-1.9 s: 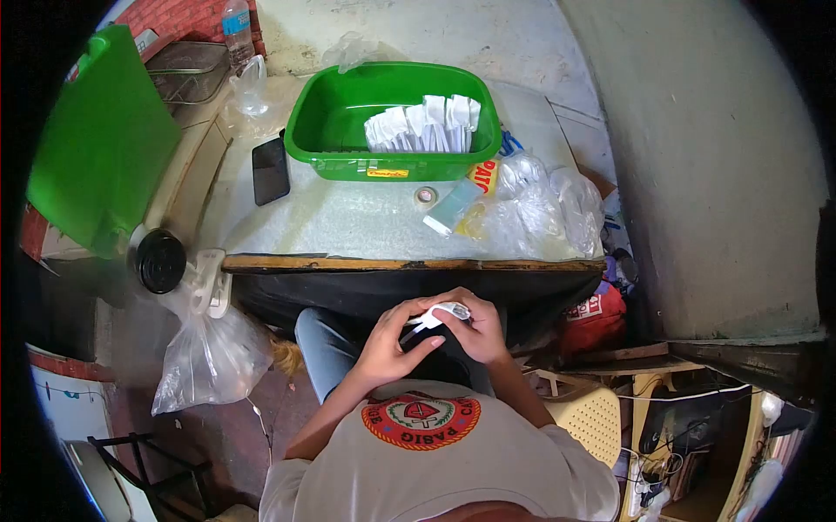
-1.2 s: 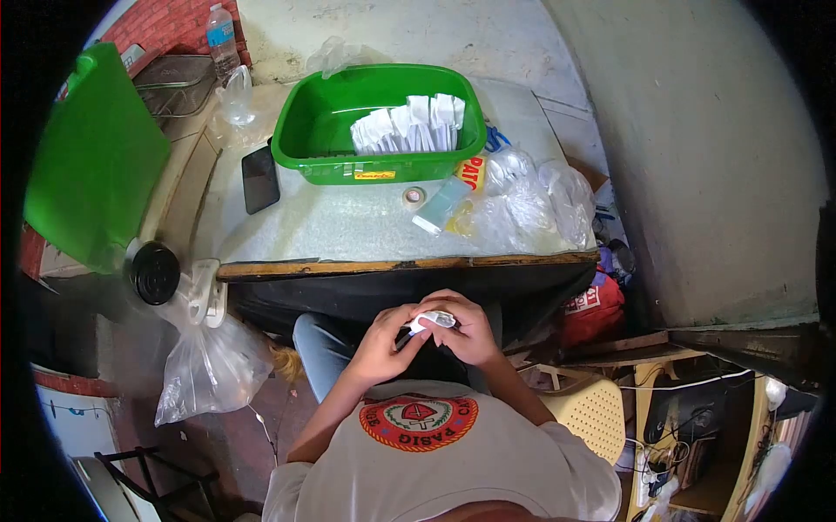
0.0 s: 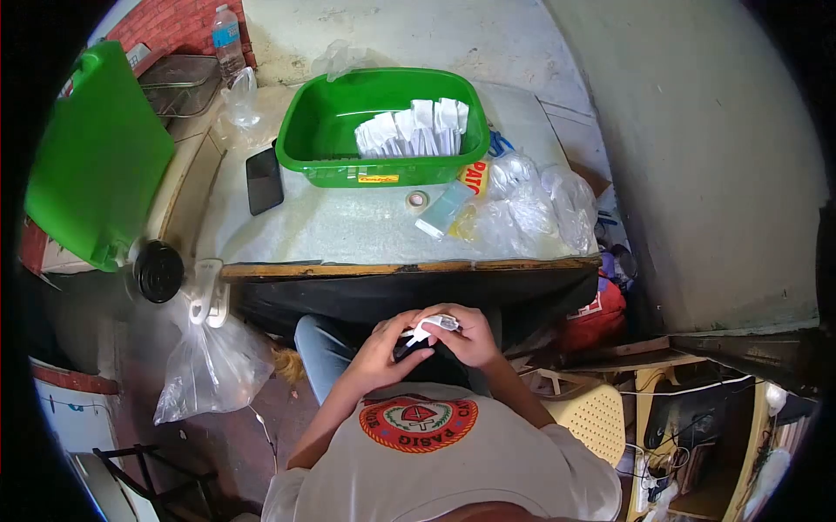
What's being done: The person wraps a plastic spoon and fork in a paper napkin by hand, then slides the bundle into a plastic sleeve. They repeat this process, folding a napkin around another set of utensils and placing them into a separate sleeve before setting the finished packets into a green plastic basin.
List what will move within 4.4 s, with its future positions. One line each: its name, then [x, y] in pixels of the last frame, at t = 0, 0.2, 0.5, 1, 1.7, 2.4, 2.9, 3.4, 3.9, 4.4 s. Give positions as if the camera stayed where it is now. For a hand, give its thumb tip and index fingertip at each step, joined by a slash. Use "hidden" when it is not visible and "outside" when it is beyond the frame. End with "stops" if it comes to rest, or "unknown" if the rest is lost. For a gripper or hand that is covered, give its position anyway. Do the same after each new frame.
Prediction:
white plastic spoon and fork wrapped in a paper napkin: [428, 326] [424, 335] [424, 334] [419, 335] [432, 315] [434, 309] [456, 304] [492, 310] [488, 314] [466, 248]
left hand: [428, 352]/[422, 318] [429, 347]/[424, 314] [425, 346]/[422, 317] [419, 347]/[416, 327] [401, 345]/[397, 331] [398, 341]/[402, 332] [419, 324]/[420, 305] [431, 232]/[440, 211] [430, 221]/[432, 216] [444, 213]/[446, 202]

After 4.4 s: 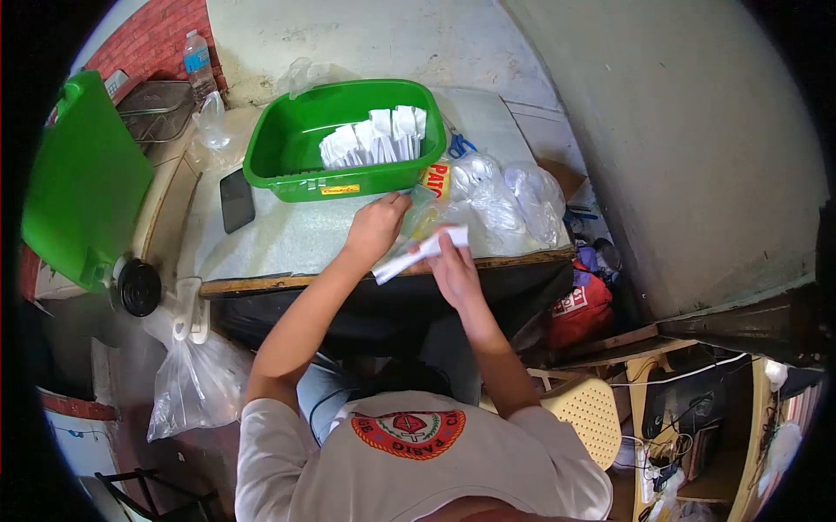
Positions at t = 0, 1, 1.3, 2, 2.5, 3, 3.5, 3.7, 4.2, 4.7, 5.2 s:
white plastic spoon and fork wrapped in a paper napkin: [426, 249] [422, 210] [422, 209] [427, 294] [471, 308] [377, 343] [372, 339] [409, 320] [407, 285] [398, 280] [405, 288]
clear plastic sleeve: hidden [431, 155] [435, 131] [364, 268] [367, 341] [392, 375] [357, 333] [360, 342] [368, 385] [376, 390] [376, 392]
left hand: [403, 217]/[405, 206] [440, 124]/[447, 115] [437, 92]/[448, 74] [327, 262]/[318, 263] [337, 316]/[327, 318] [361, 337]/[360, 331] [353, 316]/[353, 311] [351, 317]/[348, 312] [371, 349]/[371, 341] [382, 363]/[384, 347] [381, 364]/[389, 338]
right hand: [446, 234]/[434, 230] [440, 197]/[427, 196] [442, 196]/[432, 192] [446, 282]/[428, 279] [486, 294]/[475, 291] [382, 330]/[372, 330] [381, 326]/[372, 324] [422, 303]/[413, 300] [415, 258]/[400, 262] [400, 252]/[386, 260] [409, 262]/[396, 268]

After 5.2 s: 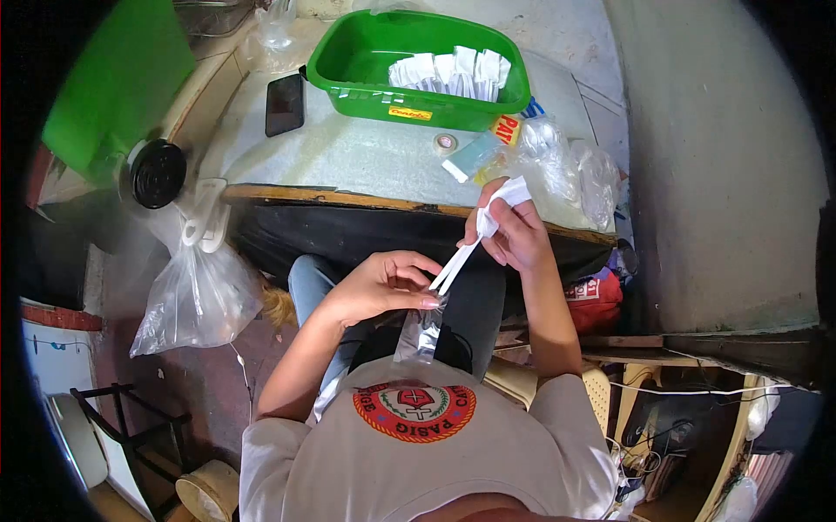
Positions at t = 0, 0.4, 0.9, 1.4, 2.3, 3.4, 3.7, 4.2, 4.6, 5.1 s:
white plastic spoon and fork wrapped in a paper napkin: [485, 226] [490, 232] [488, 229] [495, 230] [499, 231] [492, 235] [487, 235] [476, 241] [476, 238] [475, 232]
clear plastic sleeve: [419, 334] [418, 334] [429, 329] [440, 326] [441, 333] [449, 326] [430, 298] [419, 302] [417, 297] [418, 278]
left hand: [434, 304]/[445, 277] [432, 297]/[441, 270] [438, 301]/[449, 276] [438, 295]/[448, 270] [433, 305]/[454, 272] [436, 301]/[456, 270] [431, 287]/[446, 258] [433, 275]/[448, 253] [437, 267]/[446, 245] [440, 274]/[442, 242]
right hand: [496, 199]/[479, 202] [505, 211]/[487, 210] [506, 207]/[487, 207] [515, 210]/[496, 210] [519, 209]/[501, 209] [511, 212]/[493, 214] [503, 213]/[487, 213] [492, 222]/[475, 221] [492, 217]/[476, 216] [493, 210]/[477, 210]

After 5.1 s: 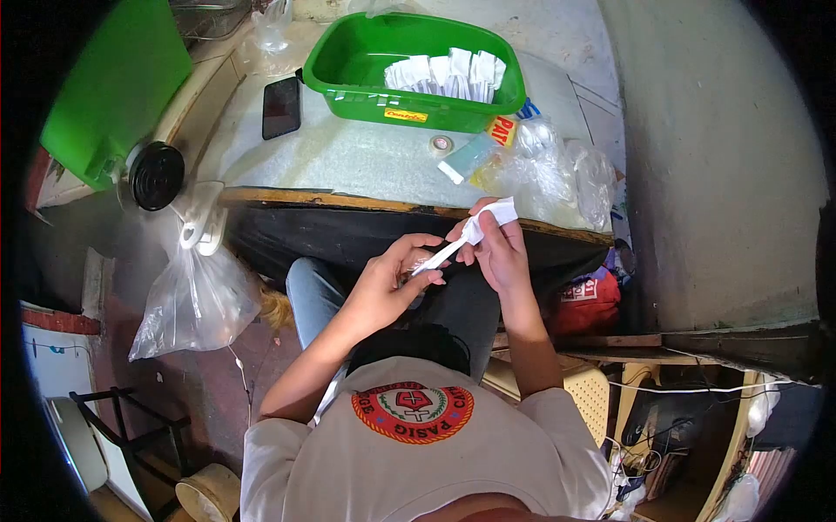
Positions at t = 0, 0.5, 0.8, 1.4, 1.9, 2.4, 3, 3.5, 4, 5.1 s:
white plastic spoon and fork wrapped in a paper napkin: [470, 232] [469, 233] [476, 234] [478, 228] [461, 238] [457, 241] [451, 244] [450, 241] [455, 237] [448, 227]
clear plastic sleeve: [414, 279] [413, 271] [410, 273] [412, 273] [415, 268] [413, 260] [413, 261] [413, 260] [412, 255] [403, 250]
left hand: [436, 275]/[438, 243] [438, 267]/[439, 235] [437, 269]/[429, 238] [439, 271]/[429, 242] [443, 268]/[435, 239] [442, 261]/[430, 230] [441, 260]/[433, 229] [440, 257]/[430, 221] [442, 255]/[429, 224] [431, 243]/[433, 232]
right hand: [488, 211]/[472, 211] [487, 213]/[471, 211] [496, 216]/[479, 211] [499, 207]/[482, 206] [479, 219]/[464, 216] [474, 225]/[461, 222] [464, 228]/[453, 225] [463, 225]/[451, 224] [467, 222]/[456, 217] [457, 216]/[448, 210]

